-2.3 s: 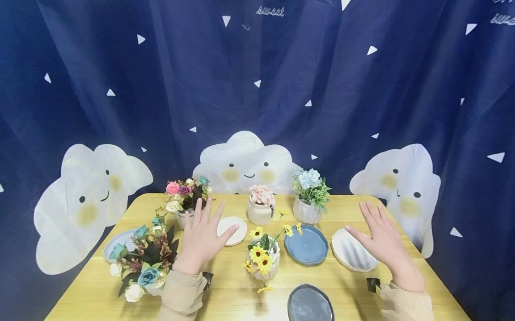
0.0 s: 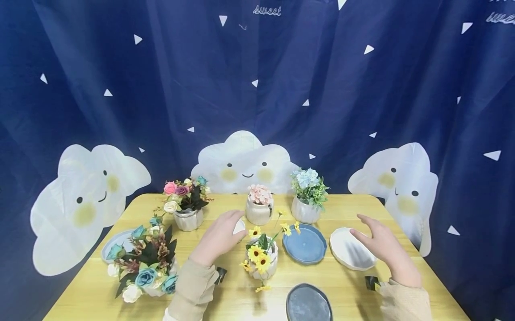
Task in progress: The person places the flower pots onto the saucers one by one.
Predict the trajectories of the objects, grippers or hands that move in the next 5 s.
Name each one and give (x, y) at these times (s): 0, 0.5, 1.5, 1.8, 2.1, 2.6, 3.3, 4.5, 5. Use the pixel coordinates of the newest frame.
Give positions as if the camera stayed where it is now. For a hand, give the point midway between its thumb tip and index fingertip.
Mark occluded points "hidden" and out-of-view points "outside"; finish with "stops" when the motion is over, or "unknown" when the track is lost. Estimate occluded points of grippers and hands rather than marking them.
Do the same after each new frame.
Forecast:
left hand: (245, 222) (262, 206) (316, 182) (327, 188) (331, 200) (317, 218) (304, 205) (305, 199) (304, 199)
right hand: (354, 224) (362, 226) (378, 231) (380, 232) (381, 233) (379, 237) (379, 252) (377, 259) (376, 258)

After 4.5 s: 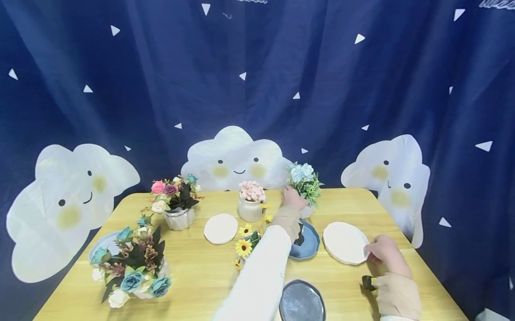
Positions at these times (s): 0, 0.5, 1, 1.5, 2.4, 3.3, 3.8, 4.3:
white pot with pale blue flowers: (303, 192) (301, 191) (302, 188) (311, 181) (348, 185) (358, 210) (358, 217) (357, 220)
left hand: (298, 195) (297, 195) (297, 191) (306, 183) (340, 189) (351, 212) (350, 218) (347, 222)

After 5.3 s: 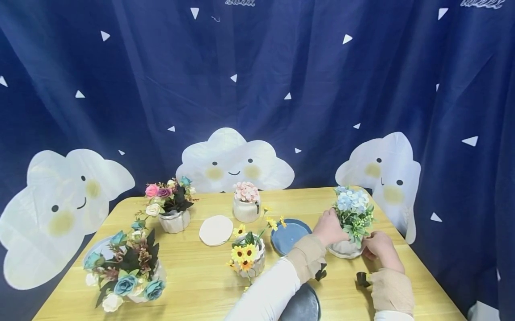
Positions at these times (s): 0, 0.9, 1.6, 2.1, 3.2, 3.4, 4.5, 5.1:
left hand: (341, 224) (340, 229) (339, 200) (303, 176) (238, 184) (236, 189) (248, 197) (248, 198)
right hand: (367, 241) (372, 241) (386, 228) (378, 218) (330, 220) (325, 222) (313, 236) (314, 245)

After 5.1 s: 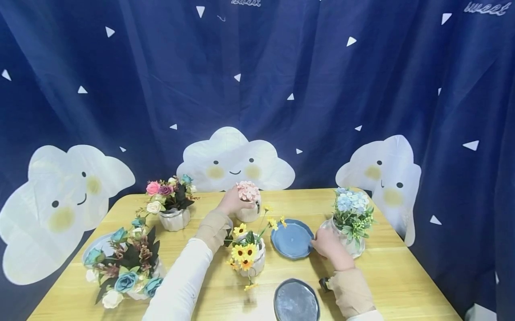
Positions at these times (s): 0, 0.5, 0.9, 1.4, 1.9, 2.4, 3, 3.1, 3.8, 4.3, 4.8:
cream ribbed pot with pink flowers: (247, 203) (247, 203) (248, 202) (247, 198) (251, 188) (258, 179) (275, 176) (279, 177) (300, 194) (304, 209) (302, 218)
left hand: (249, 197) (248, 197) (249, 196) (248, 191) (253, 181) (259, 171) (277, 169) (280, 170) (303, 188) (310, 203) (308, 212)

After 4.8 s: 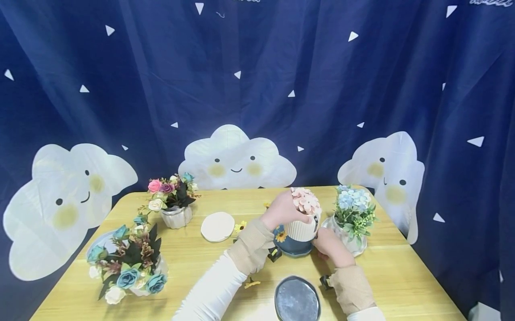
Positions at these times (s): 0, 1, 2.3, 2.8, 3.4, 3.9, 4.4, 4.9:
cream ribbed pot with pink flowers: (303, 216) (300, 225) (298, 228) stops
left hand: (309, 210) (301, 218) (296, 227) (294, 230) (293, 220) (291, 200) (268, 188) (231, 195)

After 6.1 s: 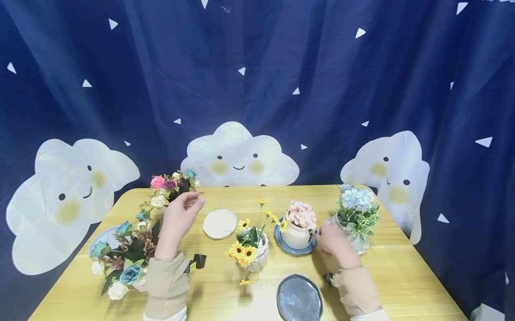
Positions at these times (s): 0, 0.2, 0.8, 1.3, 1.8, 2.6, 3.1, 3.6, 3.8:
dark gray saucer: (299, 299) (299, 299) (299, 299) (299, 299) (299, 299) (299, 299) (300, 298) (294, 292) (293, 289)
left hand: (199, 196) (198, 197) (200, 204) (198, 210) (194, 215) (196, 218) (198, 219) (200, 214) (206, 215)
right hand: (317, 241) (317, 239) (317, 237) (315, 236) (310, 237) (299, 251) (296, 277) (295, 269) (297, 267)

